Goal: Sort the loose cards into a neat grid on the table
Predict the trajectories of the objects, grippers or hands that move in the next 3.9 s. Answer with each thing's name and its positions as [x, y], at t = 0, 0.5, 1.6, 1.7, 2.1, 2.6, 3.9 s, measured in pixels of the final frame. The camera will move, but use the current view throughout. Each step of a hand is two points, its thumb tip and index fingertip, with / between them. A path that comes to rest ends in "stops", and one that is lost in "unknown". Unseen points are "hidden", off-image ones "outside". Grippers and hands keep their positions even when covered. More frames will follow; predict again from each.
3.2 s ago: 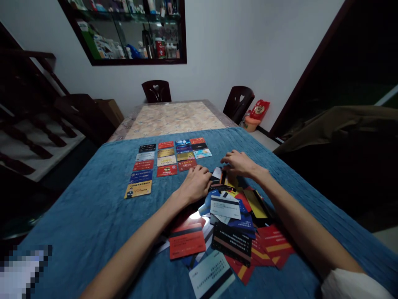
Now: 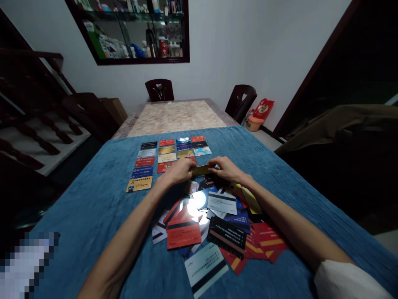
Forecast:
left hand: [189, 171]/[193, 175] [189, 171]/[193, 175] [188, 165]/[198, 164] [192, 165]/[199, 165] [191, 171]/[194, 173] [187, 174]/[194, 175] [193, 167]/[198, 159]
right hand: [209, 170]/[206, 170] [211, 172]/[208, 171] [206, 165]/[205, 164] [205, 166]/[204, 166] [205, 169]/[203, 169] [208, 168]/[201, 166] [209, 166]/[202, 156]

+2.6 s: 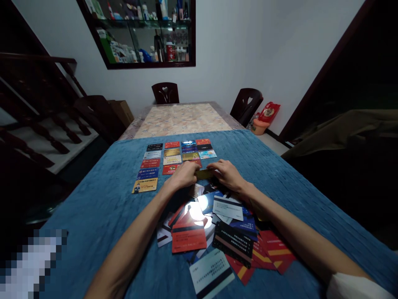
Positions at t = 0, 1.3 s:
gold-yellow card: [205, 174] [208, 166]
left hand: [192, 177]/[199, 177] [199, 170]/[204, 161]
right hand: [213, 171]/[206, 169] [214, 169]/[208, 159]

